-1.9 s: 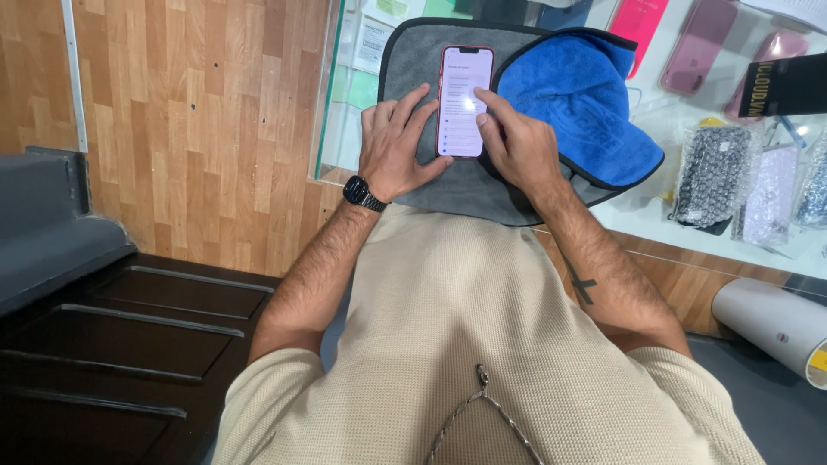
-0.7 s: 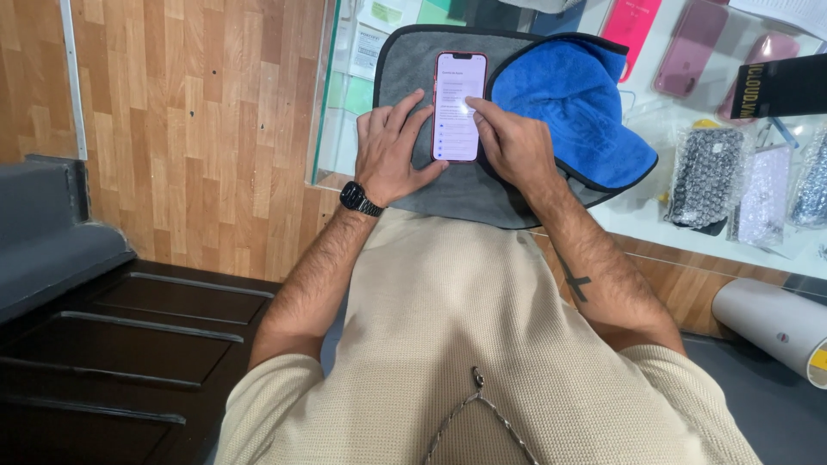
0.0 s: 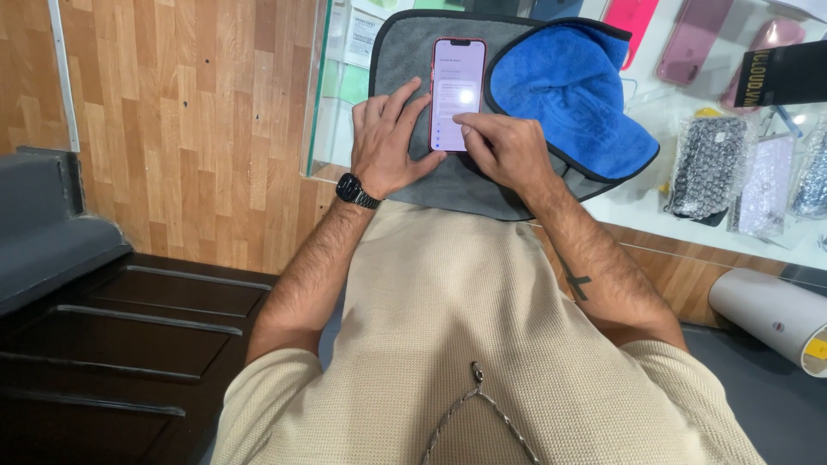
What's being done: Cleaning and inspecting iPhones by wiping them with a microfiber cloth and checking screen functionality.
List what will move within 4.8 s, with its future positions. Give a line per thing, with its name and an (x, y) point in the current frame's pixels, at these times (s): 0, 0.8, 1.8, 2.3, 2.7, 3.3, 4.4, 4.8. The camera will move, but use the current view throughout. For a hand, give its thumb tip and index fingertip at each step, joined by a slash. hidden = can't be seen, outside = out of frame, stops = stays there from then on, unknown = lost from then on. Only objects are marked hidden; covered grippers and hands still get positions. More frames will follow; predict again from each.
right hand: (469, 127)/(460, 119) (486, 103)/(477, 92) (490, 94)/(482, 76) (489, 99)/(483, 76) (474, 144)/(458, 137) (487, 133)/(474, 126) (477, 144)/(463, 136) (486, 139)/(473, 133)

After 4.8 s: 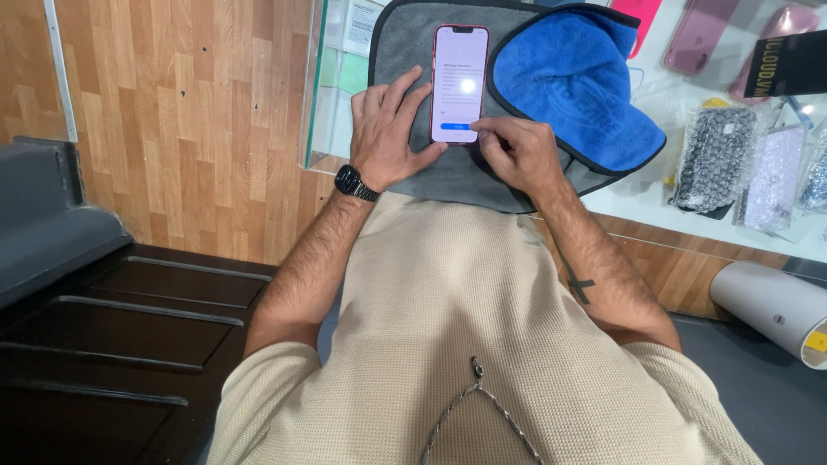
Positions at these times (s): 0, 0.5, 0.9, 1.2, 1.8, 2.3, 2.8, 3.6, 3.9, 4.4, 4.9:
right hand: (488, 131)/(475, 124) (473, 143)/(459, 136) (484, 135)/(470, 129) (485, 128)/(473, 124) (473, 149)/(465, 142) (472, 150)/(459, 144) (472, 149)/(465, 144) (486, 133)/(475, 129) (496, 124)/(485, 117) (483, 109)/(474, 101) (504, 100)/(490, 93)

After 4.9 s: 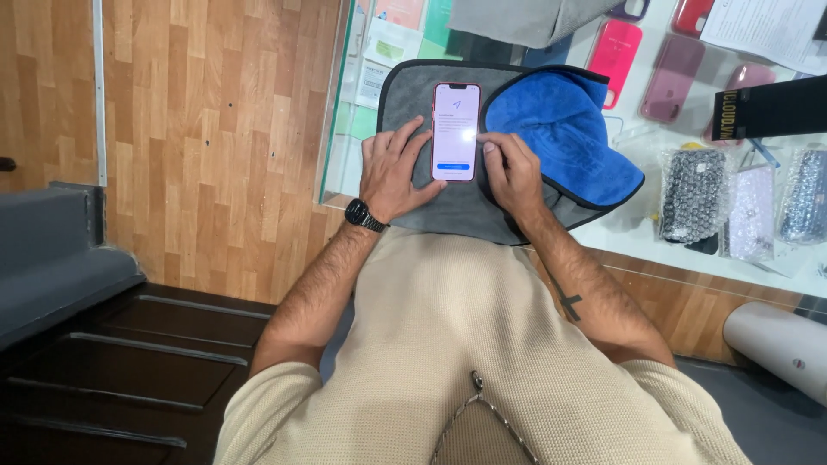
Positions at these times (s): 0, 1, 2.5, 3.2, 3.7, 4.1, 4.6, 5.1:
right hand: (492, 143)/(479, 137) (494, 140)/(483, 132) (525, 108)/(521, 102) (522, 112)/(522, 97) (458, 194)/(457, 176) (467, 175)/(478, 150) (453, 203)/(463, 166) (454, 192)/(472, 156)

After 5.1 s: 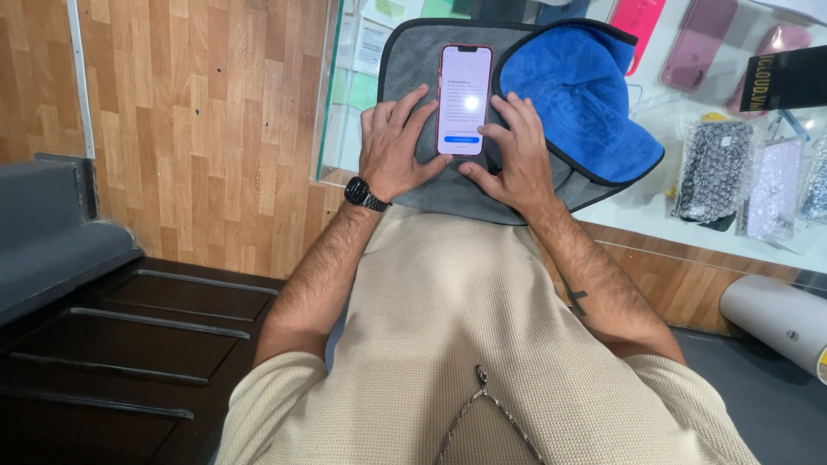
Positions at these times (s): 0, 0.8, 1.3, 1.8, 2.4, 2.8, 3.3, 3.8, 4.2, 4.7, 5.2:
right hand: (461, 168)/(481, 128) (458, 182)/(468, 146) (464, 169)/(483, 131) (460, 176)/(471, 142) (465, 168)/(485, 137) (462, 164)/(484, 129) (464, 165)/(484, 126) (468, 166)/(488, 126) (463, 172)/(481, 135) (461, 174)/(480, 135) (463, 173)/(481, 127)

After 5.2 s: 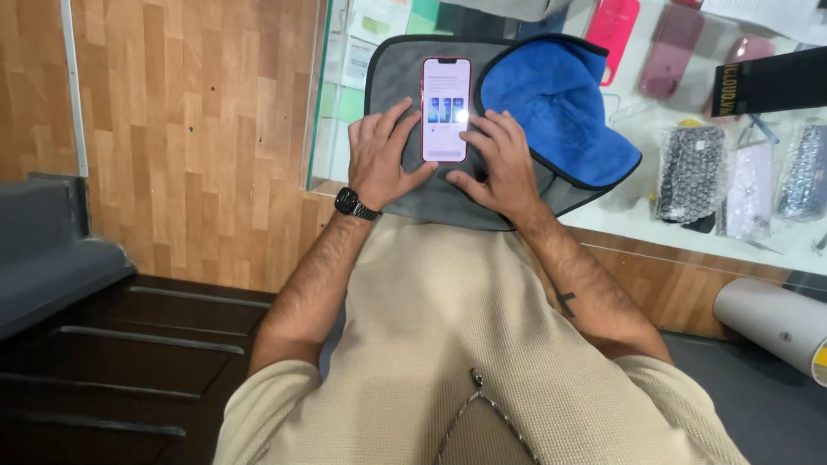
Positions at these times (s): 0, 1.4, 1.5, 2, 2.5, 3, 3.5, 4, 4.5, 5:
blue and gray microfiber cloth: (518, 115) (518, 115) (518, 115) (518, 115) (518, 115) (518, 115) (518, 115) (508, 123) (493, 128) (494, 124)
left hand: (437, 162)/(420, 116) (438, 167)/(420, 116) (439, 166)/(419, 116) (439, 166)/(420, 116) (439, 166)/(420, 116) (438, 166)/(419, 116) (439, 167)/(419, 117) (478, 164)/(427, 98) (437, 163)/(399, 111) (432, 163)/(402, 111)
right hand: (445, 178)/(461, 134) (442, 196)/(448, 158) (443, 195)/(451, 157) (445, 193)/(453, 149) (445, 193)/(450, 148) (450, 176)/(465, 133) (482, 144)/(479, 119) (483, 118)/(487, 93) (485, 105)/(484, 98) (470, 126)/(457, 115)

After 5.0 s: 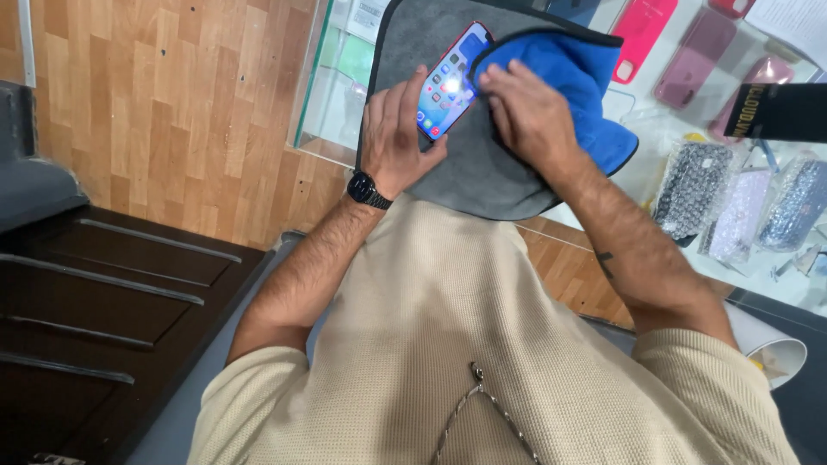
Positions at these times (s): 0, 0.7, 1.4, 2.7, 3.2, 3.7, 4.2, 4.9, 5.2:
red iPhone: (452, 81) (447, 86) (450, 83) (450, 86) (450, 91) (460, 84) (487, 109) (460, 104) (444, 108)
blue and gray microfiber cloth: (510, 103) (502, 105) (486, 122) (515, 110) (513, 110) (517, 117) (551, 126) (550, 105) (514, 108)
left hand: (439, 136)/(418, 73) (438, 135)/(419, 71) (439, 139)/(415, 70) (438, 140)/(418, 69) (440, 139)/(419, 70) (444, 137)/(414, 72) (459, 117)/(496, 59) (430, 138)/(438, 52) (413, 135)/(429, 53)
right hand: (490, 103)/(479, 87) (467, 94)/(455, 79) (450, 132)/(439, 121) (478, 93)/(468, 79) (462, 80)/(453, 62) (527, 107)/(519, 92) (585, 73)/(573, 57) (506, 139)/(497, 114) (465, 142)/(459, 122)

